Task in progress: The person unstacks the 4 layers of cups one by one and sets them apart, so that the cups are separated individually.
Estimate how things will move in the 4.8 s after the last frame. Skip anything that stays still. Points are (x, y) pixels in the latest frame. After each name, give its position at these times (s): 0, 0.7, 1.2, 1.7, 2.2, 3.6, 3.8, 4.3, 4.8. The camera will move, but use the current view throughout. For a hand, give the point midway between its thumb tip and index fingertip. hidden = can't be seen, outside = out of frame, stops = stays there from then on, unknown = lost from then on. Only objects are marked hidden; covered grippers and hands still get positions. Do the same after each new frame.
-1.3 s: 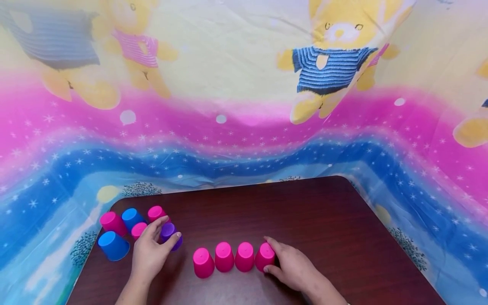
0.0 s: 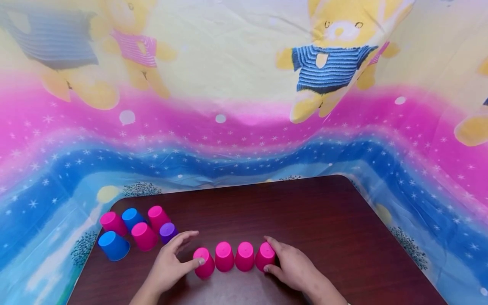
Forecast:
pink plastic cup: (204, 263) (203, 262) (203, 262) (202, 262) (198, 261) (178, 256) (175, 256) (168, 259) (162, 261)
left hand: (202, 246) (206, 254) (207, 257) (206, 257) (201, 254) (179, 248) (176, 248) (169, 249) (162, 250)

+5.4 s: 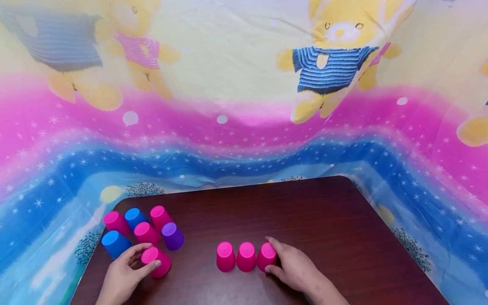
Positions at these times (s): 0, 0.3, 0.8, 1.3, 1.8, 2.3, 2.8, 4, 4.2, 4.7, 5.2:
pink plastic cup: (156, 262) (152, 263) (146, 265) (140, 266) (134, 266) (126, 268) (118, 269) stops
left hand: (156, 251) (152, 253) (147, 254) (141, 256) (133, 257) (123, 258) (115, 258) (114, 256) (114, 255) (118, 251) (126, 245)

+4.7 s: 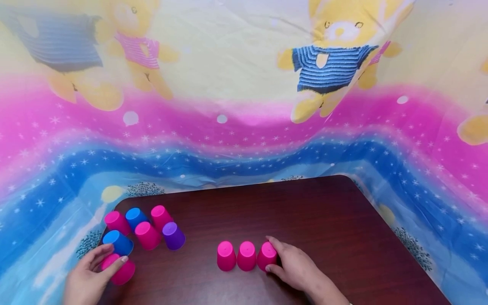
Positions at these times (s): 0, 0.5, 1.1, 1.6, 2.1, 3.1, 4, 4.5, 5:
pink plastic cup: (226, 256) (226, 256) (226, 256) (226, 256) (226, 256) (226, 256) (227, 256) (220, 256) (212, 255)
left hand: (119, 251) (127, 245) (151, 241) (174, 243) (200, 245) (226, 248) (230, 252) (223, 251) (214, 249)

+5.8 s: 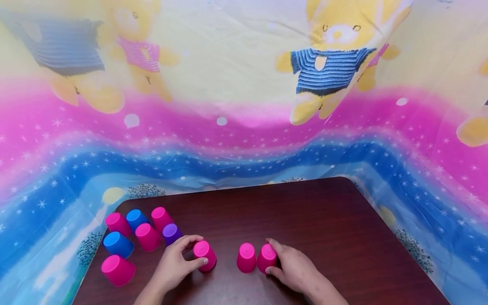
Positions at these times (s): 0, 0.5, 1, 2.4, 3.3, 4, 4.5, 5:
pink plastic cup: (204, 256) (199, 255) (194, 255) (178, 258) (167, 260) (155, 262) stops
left hand: (207, 250) (201, 249) (195, 248) (179, 249) (167, 250) (154, 252) stops

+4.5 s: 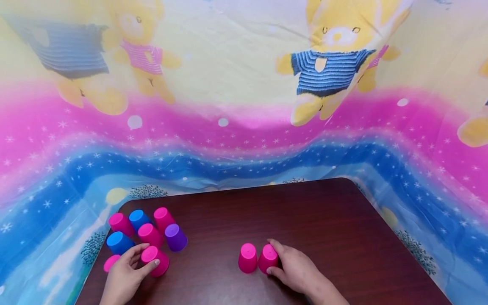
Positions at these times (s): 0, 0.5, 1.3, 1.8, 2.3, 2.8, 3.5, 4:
left hand: (154, 252) (154, 252) (155, 241) (164, 237) (181, 240) (200, 243) (218, 248) (229, 249)

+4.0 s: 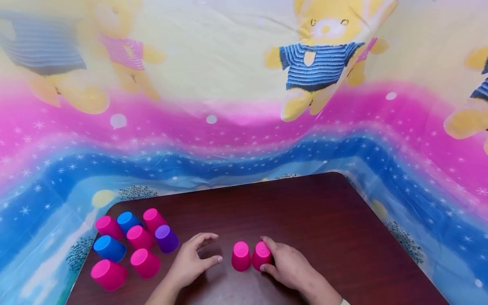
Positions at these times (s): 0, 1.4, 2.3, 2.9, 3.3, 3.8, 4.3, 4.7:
pink plastic cup: (241, 256) (242, 255) (228, 256) (216, 256) (209, 259) (198, 263) (187, 265) (177, 272)
left hand: (221, 249) (245, 252) (231, 252) (218, 252) (211, 254) (199, 257) (188, 258) (177, 265)

